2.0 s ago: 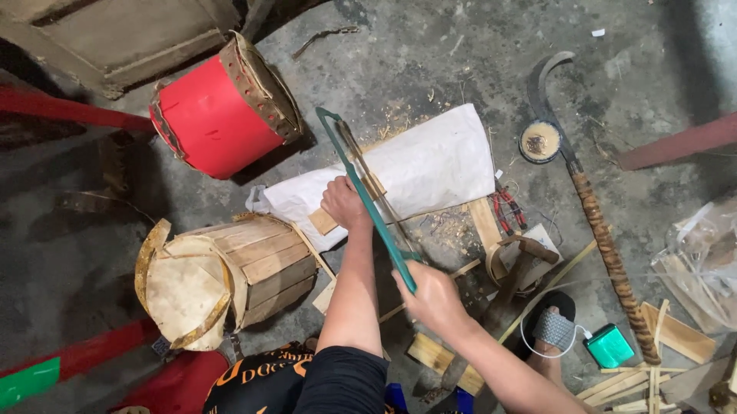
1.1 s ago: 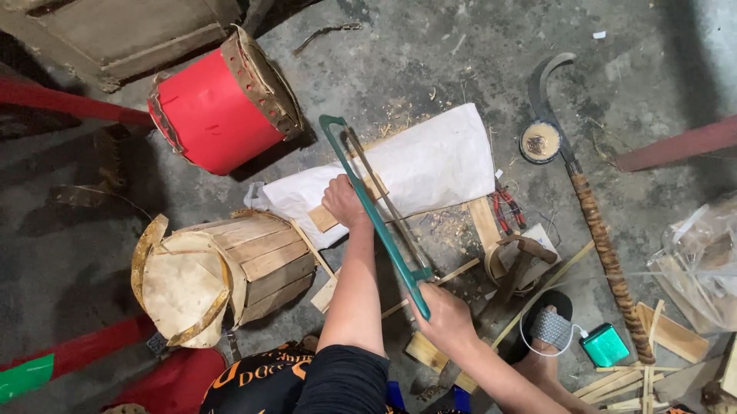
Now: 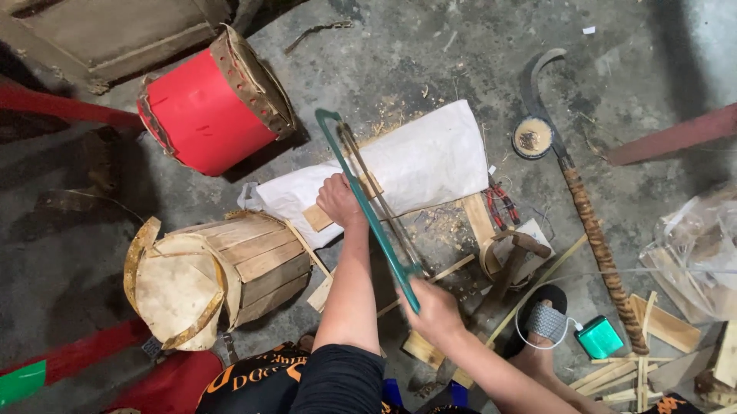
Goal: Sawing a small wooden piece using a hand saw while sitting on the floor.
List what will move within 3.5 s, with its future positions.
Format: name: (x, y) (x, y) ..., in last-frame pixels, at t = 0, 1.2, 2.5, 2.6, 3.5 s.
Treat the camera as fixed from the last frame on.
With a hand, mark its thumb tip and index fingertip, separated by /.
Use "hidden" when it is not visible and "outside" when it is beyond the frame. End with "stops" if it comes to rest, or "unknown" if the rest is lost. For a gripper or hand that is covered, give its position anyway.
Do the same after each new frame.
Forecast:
green-framed hacksaw: (368, 209) (343, 167) (371, 208) (359, 184) (371, 203)
right hand: (400, 288)/(407, 293) (379, 249)/(388, 254) (402, 288)/(411, 298) (388, 268)/(397, 276) (401, 280)/(411, 291)

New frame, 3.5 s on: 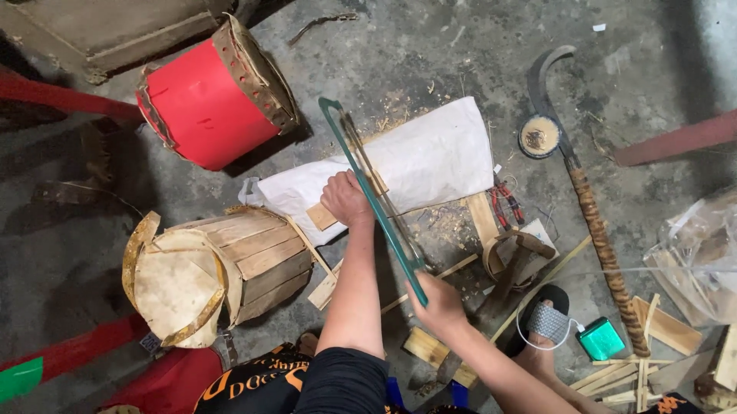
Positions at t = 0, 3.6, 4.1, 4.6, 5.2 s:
green-framed hacksaw: (373, 200) (424, 256) (448, 241) (457, 239) (417, 233)
small flat wooden plank: (347, 200) outside (354, 215) (357, 209) (348, 207)
right hand: (403, 279)/(412, 290) (444, 341)/(447, 353) (463, 334)/(465, 346) (470, 331)/(469, 343) (443, 321)/(444, 329)

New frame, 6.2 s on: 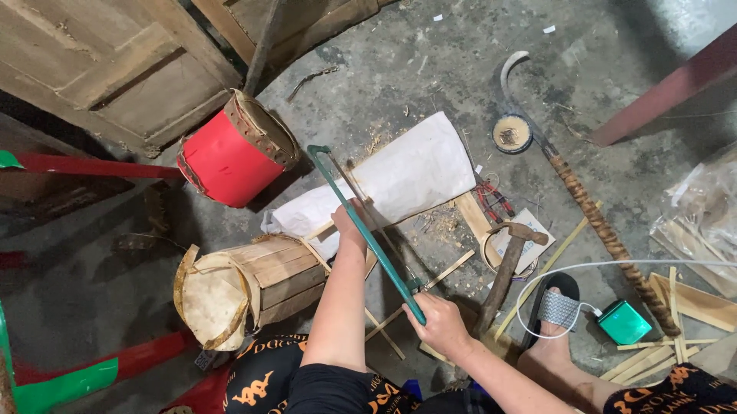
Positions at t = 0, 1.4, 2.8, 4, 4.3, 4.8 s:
green-framed hacksaw: (367, 232) (377, 227) (368, 209) (370, 208) (355, 188) (362, 203)
right hand: (405, 306)/(415, 311) (410, 302)/(416, 313) (398, 278)/(406, 294) (400, 278)/(403, 288) (389, 257)/(394, 270) (397, 274)/(406, 290)

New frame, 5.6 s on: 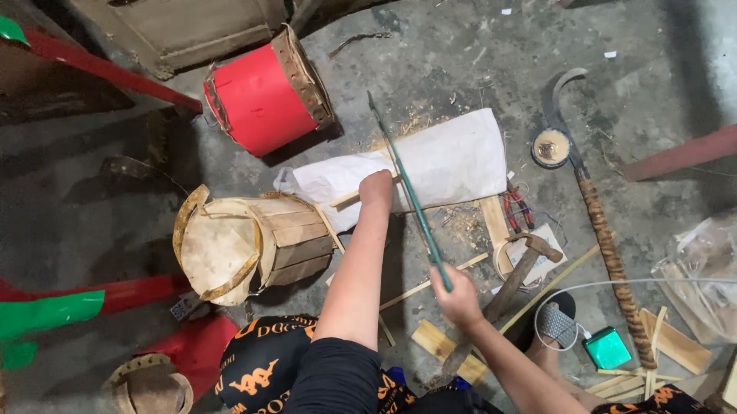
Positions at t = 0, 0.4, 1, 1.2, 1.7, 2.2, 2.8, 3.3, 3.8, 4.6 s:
green-framed hacksaw: (409, 191) (411, 193) (403, 185) (396, 190) (405, 186) (417, 185) (411, 183) (411, 187) (412, 187) (394, 152)
right hand: (427, 272)/(431, 288) (432, 271)/(437, 290) (426, 257)/(434, 277) (433, 255)/(448, 268) (430, 256)/(438, 271) (435, 265)/(438, 284) (429, 257)/(439, 277) (432, 256)/(443, 277) (435, 252)/(444, 271) (413, 221)/(424, 240)

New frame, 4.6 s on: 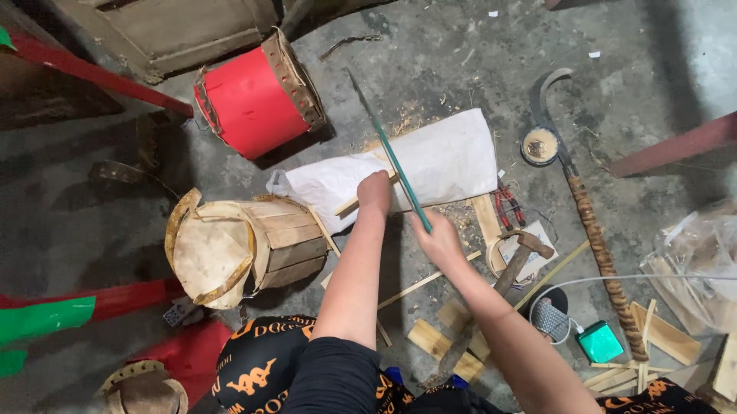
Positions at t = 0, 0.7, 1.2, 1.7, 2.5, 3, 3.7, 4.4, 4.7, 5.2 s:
green-framed hacksaw: (389, 152) (408, 188) (407, 184) (404, 187) (388, 148) (388, 150) (403, 189) (379, 144) (382, 154) (405, 171)
right hand: (410, 220)/(420, 240) (433, 255)/(439, 276) (427, 258)/(433, 278) (420, 258)/(428, 279) (408, 224)/(415, 243) (407, 230)/(412, 244) (423, 261)/(431, 280) (400, 219)/(407, 235) (403, 228)/(411, 245) (428, 239)/(427, 259)

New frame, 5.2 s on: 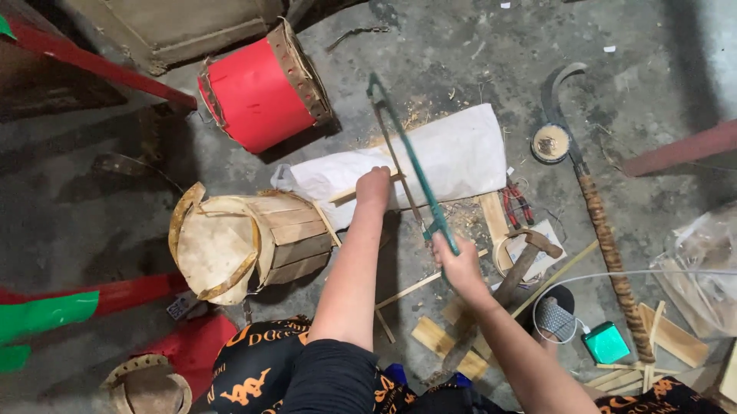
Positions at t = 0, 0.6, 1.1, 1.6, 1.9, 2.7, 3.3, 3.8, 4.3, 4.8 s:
green-framed hacksaw: (415, 164) (404, 182) (458, 171) (445, 176) (448, 178) (441, 181) (403, 191) (400, 195) stops
left hand: (380, 181)/(384, 179) (383, 189)/(387, 183) (386, 177)/(384, 156) (396, 198)/(392, 166) (387, 187)/(390, 171) (393, 183)/(388, 159) (387, 187)/(376, 170) (388, 171)/(382, 169) (384, 187)/(379, 167) (388, 183)/(382, 170)
right hand: (437, 234)/(436, 255) (430, 256)/(437, 268) (464, 249)/(463, 270) (458, 250)/(457, 270) (459, 255)/(458, 274) (452, 256)/(455, 275) (430, 267)/(438, 275) (430, 273)/(437, 279) stops

